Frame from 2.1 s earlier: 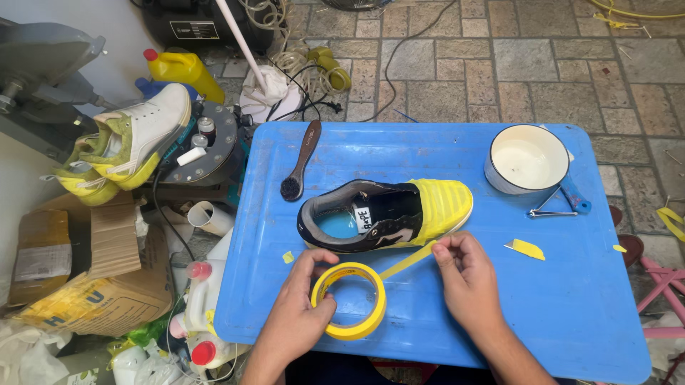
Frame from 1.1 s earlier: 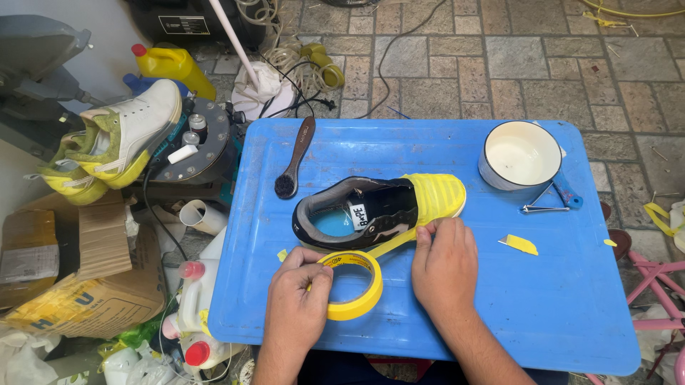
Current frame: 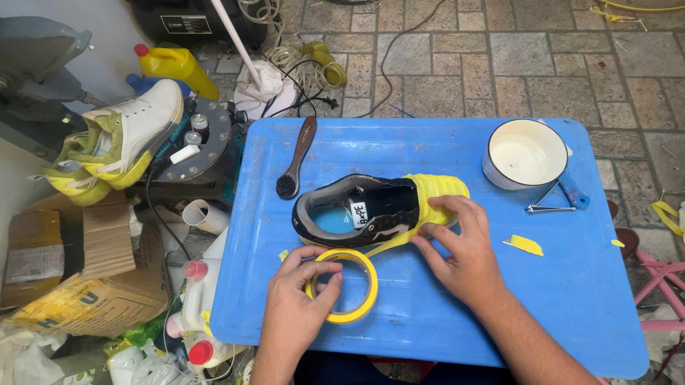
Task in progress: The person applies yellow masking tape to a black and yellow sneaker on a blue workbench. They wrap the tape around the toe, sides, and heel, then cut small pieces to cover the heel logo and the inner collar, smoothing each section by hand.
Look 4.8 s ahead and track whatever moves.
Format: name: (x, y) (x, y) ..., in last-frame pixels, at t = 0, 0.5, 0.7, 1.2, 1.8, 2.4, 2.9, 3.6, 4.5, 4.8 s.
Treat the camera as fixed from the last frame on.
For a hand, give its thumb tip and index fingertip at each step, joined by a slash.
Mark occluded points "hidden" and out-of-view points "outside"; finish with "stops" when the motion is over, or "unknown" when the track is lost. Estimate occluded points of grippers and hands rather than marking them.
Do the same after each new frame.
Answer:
black sneaker with yellow masking tape: (380, 212) (382, 210) (382, 210) (380, 200) (377, 196) (383, 244) (386, 237) (390, 230) (402, 231) (402, 231)
roll of yellow masking tape: (341, 286) (346, 289) (339, 287) (310, 262) (302, 248) (288, 252) (295, 217) (296, 197) (283, 219) (284, 220)
left hand: (336, 280)/(338, 265) (329, 267)/(319, 250) (320, 269)/(319, 249) (288, 257)/(310, 194) (285, 238)/(298, 220) (269, 239)/(294, 234) (278, 198)/(290, 211) (252, 188)/(273, 191) (272, 214)/(265, 220) (290, 212)/(270, 219)
right hand: (415, 243)/(423, 232) (411, 241)/(424, 228) (410, 240)/(422, 229) (413, 238)/(425, 230) (388, 231)/(386, 197) (399, 239)/(394, 224) (401, 232)/(395, 205) (397, 222)/(399, 202) (405, 223)/(409, 211) (407, 217)/(414, 194)

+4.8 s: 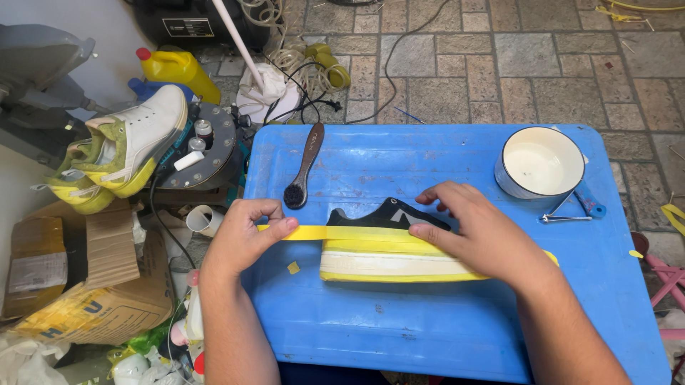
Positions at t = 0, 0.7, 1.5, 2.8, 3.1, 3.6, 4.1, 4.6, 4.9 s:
black sneaker with yellow masking tape: (411, 244) (406, 246) (417, 246) (408, 245) (408, 244) (405, 246) (409, 244) (424, 252) (427, 254)
roll of yellow masking tape: (289, 232) (272, 224) (290, 225) (290, 225) (290, 225) (282, 240) (273, 256) (263, 272) (265, 280)
left hand: (295, 225)/(274, 231) (340, 230)/(347, 216) (397, 264)/(403, 243) (366, 245)/(381, 236) (372, 246)/(371, 237) (340, 253)/(344, 237) (349, 254)/(338, 253) (349, 274)/(351, 226) (352, 275)/(353, 240)
right hand: (416, 231)/(423, 206) (431, 290)/(433, 239) (447, 287)/(454, 242) (446, 284)/(450, 243) (451, 284)/(450, 237) (448, 289)/(439, 237) (458, 263)/(439, 224) (459, 282)/(464, 245) (457, 289)/(457, 241)

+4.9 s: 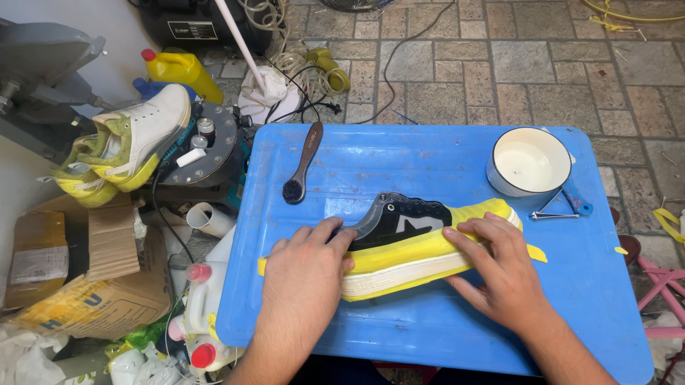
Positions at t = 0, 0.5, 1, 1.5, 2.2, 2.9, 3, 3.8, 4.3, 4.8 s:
black sneaker with yellow masking tape: (422, 244) (422, 249) (415, 241) (404, 195) (401, 182) (412, 183) (414, 184) (436, 180) (425, 183) (416, 203)
roll of yellow masking tape: (265, 265) (262, 279) (308, 311) (355, 293) (369, 290) (384, 286) (384, 288) (404, 275) (392, 253) (392, 243)
left hand: (349, 263)/(350, 230) (353, 280)/(348, 253) (355, 282)/(349, 252) (376, 246)/(366, 232) (358, 263)/(353, 252) (384, 264)/(369, 258) (385, 268)/(374, 259) (397, 252)/(400, 240) (380, 232)/(376, 217) (367, 225)/(357, 204)
right hand: (450, 280)/(450, 232) (459, 281)/(439, 238) (460, 258)/(436, 228) (424, 241)/(402, 208) (397, 268)/(387, 227) (406, 262)/(403, 219) (408, 260)/(409, 217) (427, 243)/(472, 195) (438, 249)/(474, 188) (465, 252)/(469, 195)

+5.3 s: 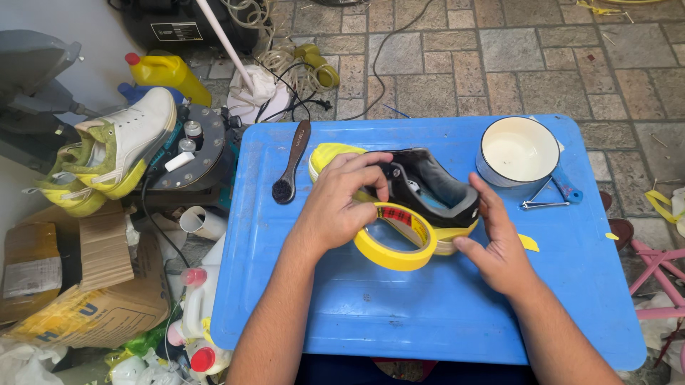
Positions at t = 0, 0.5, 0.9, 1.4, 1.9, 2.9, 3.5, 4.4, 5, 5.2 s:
black sneaker with yellow masking tape: (405, 197) (391, 188) (388, 183) (380, 203) (381, 221) (379, 224) (381, 224) (430, 230) (428, 223) (428, 223)
roll of yellow masking tape: (394, 235) (373, 246) (365, 241) (378, 256) (401, 220) (411, 207) (379, 187) (402, 204) (381, 203) (373, 207)
left hand: (371, 211)/(375, 197) (352, 230)/(366, 209) (343, 227)/(354, 210) (368, 244)/(372, 226) (385, 234)/(369, 195) (397, 192)/(396, 172) (369, 158)/(368, 141) (378, 215)/(384, 196) (357, 219)/(370, 202) (357, 211)/(370, 196)
right hand: (454, 240)/(474, 176) (436, 249)/(440, 199) (419, 245)/(434, 218) (430, 243)/(450, 218) (449, 246)/(436, 232) (433, 274)/(414, 237) (428, 258)/(433, 263) (477, 222)/(484, 224) (479, 219)/(468, 200) (456, 203)/(453, 190)

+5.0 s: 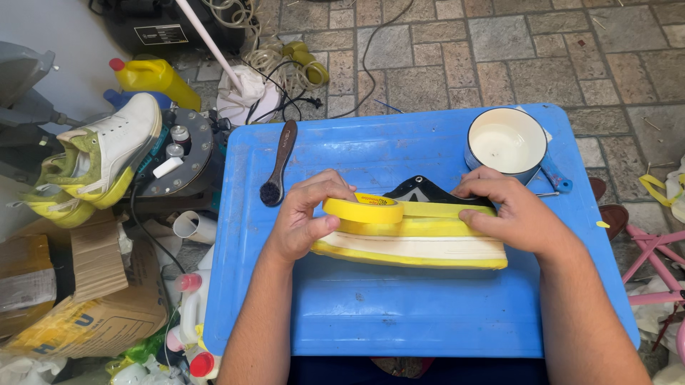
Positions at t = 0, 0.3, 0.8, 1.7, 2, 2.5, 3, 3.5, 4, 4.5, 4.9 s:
black sneaker with yellow masking tape: (413, 225) (414, 225) (397, 211) (378, 220) (376, 216) (380, 201) (381, 200) (382, 199) (382, 198) (392, 198) (393, 202)
roll of yellow masking tape: (363, 207) (356, 212) (324, 213) (284, 231) (290, 230) (276, 227) (263, 223) (264, 222) (303, 240) (321, 253) (323, 265)
left hand: (338, 226)/(353, 207) (338, 217)/(353, 201) (315, 228)/(322, 209) (298, 247)/(294, 233) (306, 240)/(312, 225) (329, 221)/(309, 223) (327, 214)/(315, 209) (327, 210)/(315, 206) (330, 208)/(318, 213) (339, 229)/(331, 215) (359, 239)/(332, 228)
right hand: (466, 218)/(455, 199) (442, 203)/(439, 189) (431, 188)/(428, 174) (415, 217)/(426, 189) (411, 217)/(426, 187) (407, 211)/(429, 184) (408, 209)/(431, 183) (406, 210)/(433, 186) (407, 210)/(433, 185) (393, 222)/(409, 169) (379, 232)/(404, 189)

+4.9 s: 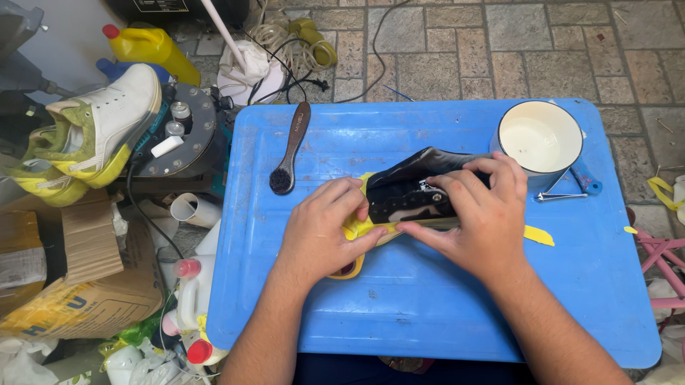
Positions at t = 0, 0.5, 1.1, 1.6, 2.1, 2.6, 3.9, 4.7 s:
roll of yellow masking tape: (338, 257) (331, 262) (331, 262) (331, 262) (331, 262) (331, 262) (262, 227) (267, 230)
small blade with yellow taped handle: (537, 235) (537, 235) (526, 239) (416, 265) (373, 240) (369, 236) (470, 265) (499, 255)
left hand: (382, 232)/(355, 220) (375, 234)/(358, 223) (362, 234)/(354, 228) (359, 234)/(353, 227) (355, 239)/(349, 233) (358, 236)/(350, 233) (269, 189)/(265, 186) (381, 238)/(368, 166)
right hand: (403, 225)/(434, 182) (429, 218)/(439, 188) (532, 248)/(542, 224) (417, 275)/(426, 263) (371, 253)/(378, 242) (368, 248)/(375, 244) (482, 268)/(475, 257) (471, 216)/(495, 154)

